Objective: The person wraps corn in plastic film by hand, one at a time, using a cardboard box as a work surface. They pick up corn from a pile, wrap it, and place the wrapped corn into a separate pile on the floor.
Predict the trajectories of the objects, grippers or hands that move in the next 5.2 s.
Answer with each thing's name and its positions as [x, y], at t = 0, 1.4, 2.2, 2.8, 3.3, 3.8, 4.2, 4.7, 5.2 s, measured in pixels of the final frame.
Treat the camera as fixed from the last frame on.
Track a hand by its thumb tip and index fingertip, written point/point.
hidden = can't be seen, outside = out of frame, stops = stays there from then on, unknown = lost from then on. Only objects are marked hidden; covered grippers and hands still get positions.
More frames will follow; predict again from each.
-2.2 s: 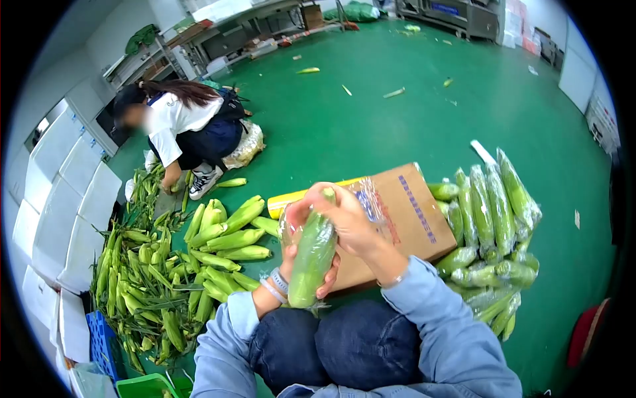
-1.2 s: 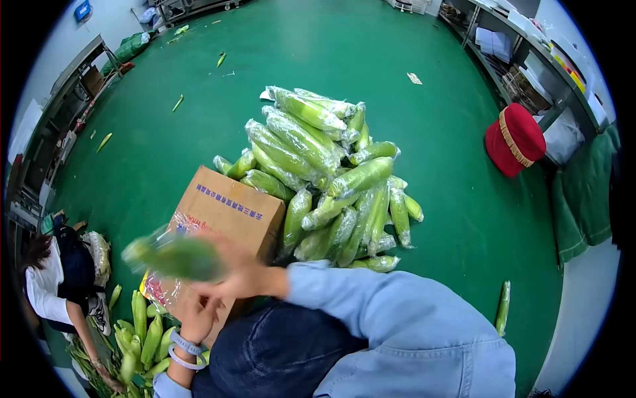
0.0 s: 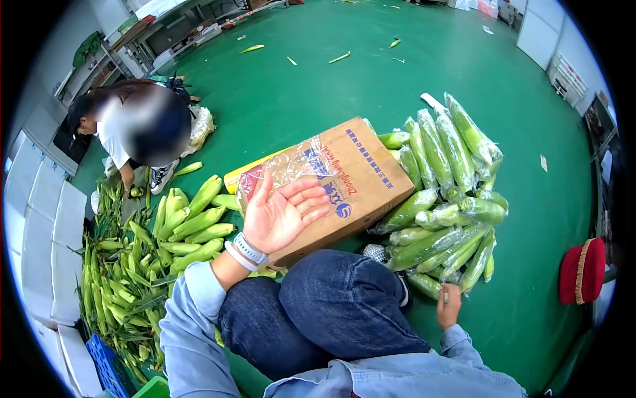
heap of film-wrapped corn: [447, 199] [447, 199] [447, 199] [447, 199] [449, 193] [454, 187] [462, 180] [463, 169] [459, 171]
left hand: [268, 172]/[319, 179] [295, 186]/[293, 195] [323, 214]/[321, 216] [359, 258]/[347, 251] [391, 251]/[392, 232] [438, 253]/[417, 224] [466, 238]/[442, 214] [480, 226]/[458, 207] [462, 253]/[461, 235]
right hand: [443, 292]/[445, 285] [427, 266]/[417, 275] [426, 264]/[416, 268] [445, 283]/[432, 285] [443, 279]/[432, 284] [444, 269]/[438, 272] [467, 242]/[456, 247] [490, 220]/[484, 223] [493, 244]/[493, 245]

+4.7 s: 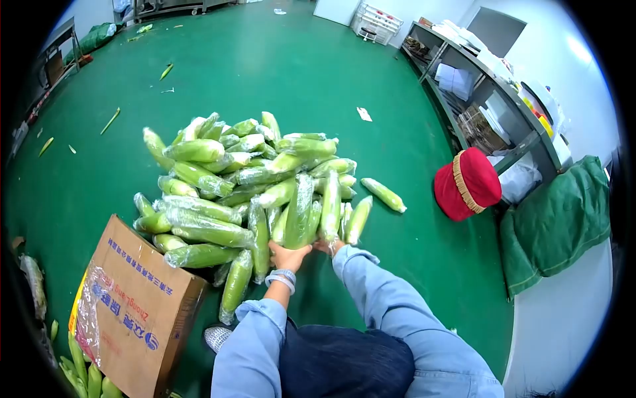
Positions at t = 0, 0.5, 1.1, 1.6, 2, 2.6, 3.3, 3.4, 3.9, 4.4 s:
heap of film-wrapped corn: [258, 189] [250, 199] [239, 196] stops
film-wrapped corn cob: [237, 285] [237, 285] [237, 274] [243, 231] [244, 192] stops
film-wrapped corn cob: [359, 220] [359, 220] [420, 245] [405, 242] [366, 236] hidden hidden hidden hidden hidden
film-wrapped corn cob: hidden [308, 242] [306, 261] [306, 261] [306, 261] [229, 223] hidden hidden hidden hidden
left hand: [307, 248]/[270, 241] [302, 293]/[289, 274] [242, 310]/[219, 292] [251, 270]/[235, 260] [243, 275]/[244, 269] unknown
right hand: [320, 224]/[317, 227] [336, 251]/[339, 247] [408, 262]/[425, 257] [391, 254]/[396, 252] [317, 262]/[327, 244] [211, 249]/[224, 228] [148, 359]/[141, 344] outside outside outside

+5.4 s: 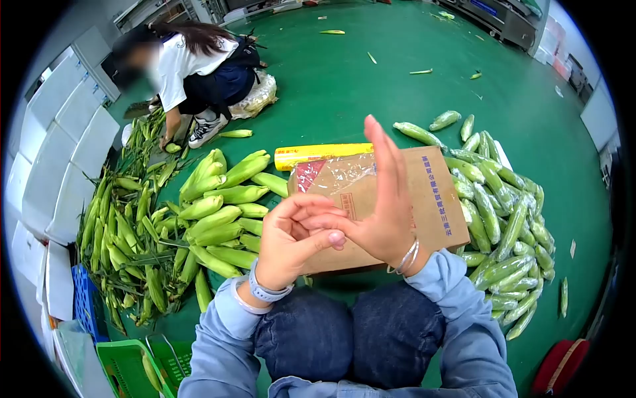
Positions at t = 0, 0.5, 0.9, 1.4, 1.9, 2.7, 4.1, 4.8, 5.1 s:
green corn cob: hidden hidden hidden hidden hidden [268, 226] [376, 177] [363, 210] [368, 174]
left hand: [337, 234]/[332, 207] [329, 237]/[323, 217] [326, 213]/[331, 212] [330, 240]/[329, 234] [272, 196]/[288, 199] [264, 236]/[264, 214] [308, 219]/[306, 218] [371, 217]/[355, 200] [370, 201]/[376, 167]
right hand: [322, 217]/[379, 128] [321, 215]/[376, 136] [328, 202]/[370, 127] [318, 234]/[358, 133] [362, 199]/[362, 215] [406, 186]/[415, 180] [382, 189]/[378, 167] [362, 177]/[366, 159] [385, 147]/[386, 143]

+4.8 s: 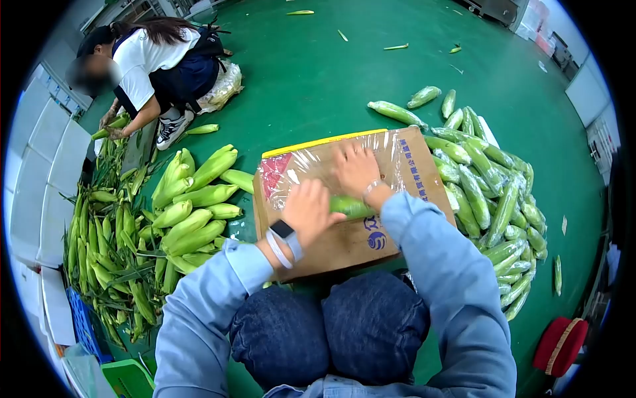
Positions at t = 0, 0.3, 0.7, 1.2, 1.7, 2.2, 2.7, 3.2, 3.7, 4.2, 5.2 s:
green corn cob: [336, 207] [339, 165] [340, 211] [247, 237] [324, 207] [508, 205] hidden hidden hidden hidden hidden
green corn cob: hidden hidden hidden hidden hidden hidden [249, 252] [187, 127] [341, 161] [321, 153] [338, 193]
left hand: [344, 217]/[324, 198] [343, 194]/[347, 156] [335, 229]/[341, 210] [243, 225]/[262, 223] [277, 172]/[257, 189] [238, 211]/[226, 206] [249, 258]/[253, 240] [184, 156]/[165, 130] [337, 177]/[338, 148] [298, 192]/[281, 178] [366, 210]/[358, 180]
right hand: [333, 169]/[336, 148] [358, 133]/[358, 128] [363, 149]/[361, 142] [319, 195]/[319, 184] [378, 209]/[378, 197] [499, 226]/[512, 228] [439, 205]/[444, 189] [380, 159]/[392, 160] [409, 129]/[405, 131] [338, 159]/[335, 140] [336, 129]/[339, 120]

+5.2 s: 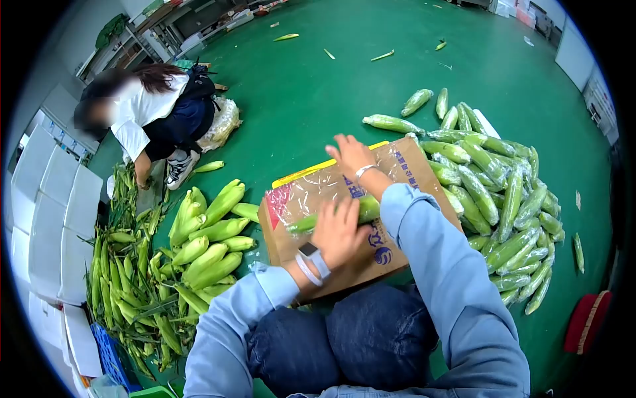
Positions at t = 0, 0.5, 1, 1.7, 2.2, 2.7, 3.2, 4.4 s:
green corn cob: [336, 216] [347, 235] [259, 280] [348, 250] [516, 183] hidden hidden hidden
green corn cob: hidden hidden hidden hidden [220, 273] [323, 165] [330, 179] [333, 191]
left hand: [366, 229]/[354, 201] [345, 249]/[353, 225] [245, 268]/[282, 269] [326, 231]/[332, 247] [226, 286]/[210, 275] [311, 191]/[299, 164] [308, 204]/[301, 180] [350, 205]/[339, 174]
right hand: [328, 154]/[331, 144] [363, 171]/[362, 163] [350, 224]/[348, 209] [395, 205]/[387, 200] [515, 213]/[531, 205] [382, 190]/[392, 193] [331, 189]/[327, 164] [349, 164]/[348, 160]

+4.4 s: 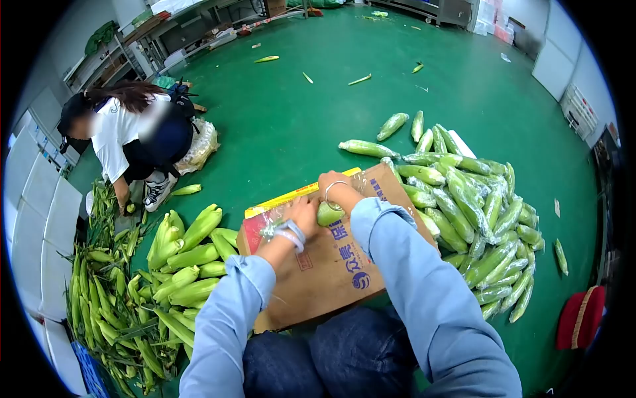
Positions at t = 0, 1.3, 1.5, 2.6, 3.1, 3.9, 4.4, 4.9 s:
green corn cob: [310, 218] [313, 253] [356, 233] hidden hidden hidden hidden hidden
green corn cob: hidden hidden hidden [288, 203] [287, 211] [312, 266] [313, 245] [234, 303]
left hand: [327, 231]/[315, 202] [275, 227]/[268, 227] [290, 244]/[293, 249] [272, 232]/[260, 206] [270, 229]/[250, 210] [312, 271]/[301, 264] [323, 256]/[319, 234] [225, 282]/[246, 283]
right hand: [326, 191]/[324, 187] [353, 268]/[351, 248] [397, 221]/[385, 206] [359, 218]/[360, 226] [302, 211]/[291, 192] [307, 244]/[300, 229] [324, 201]/[324, 194] [307, 251]/[306, 231]

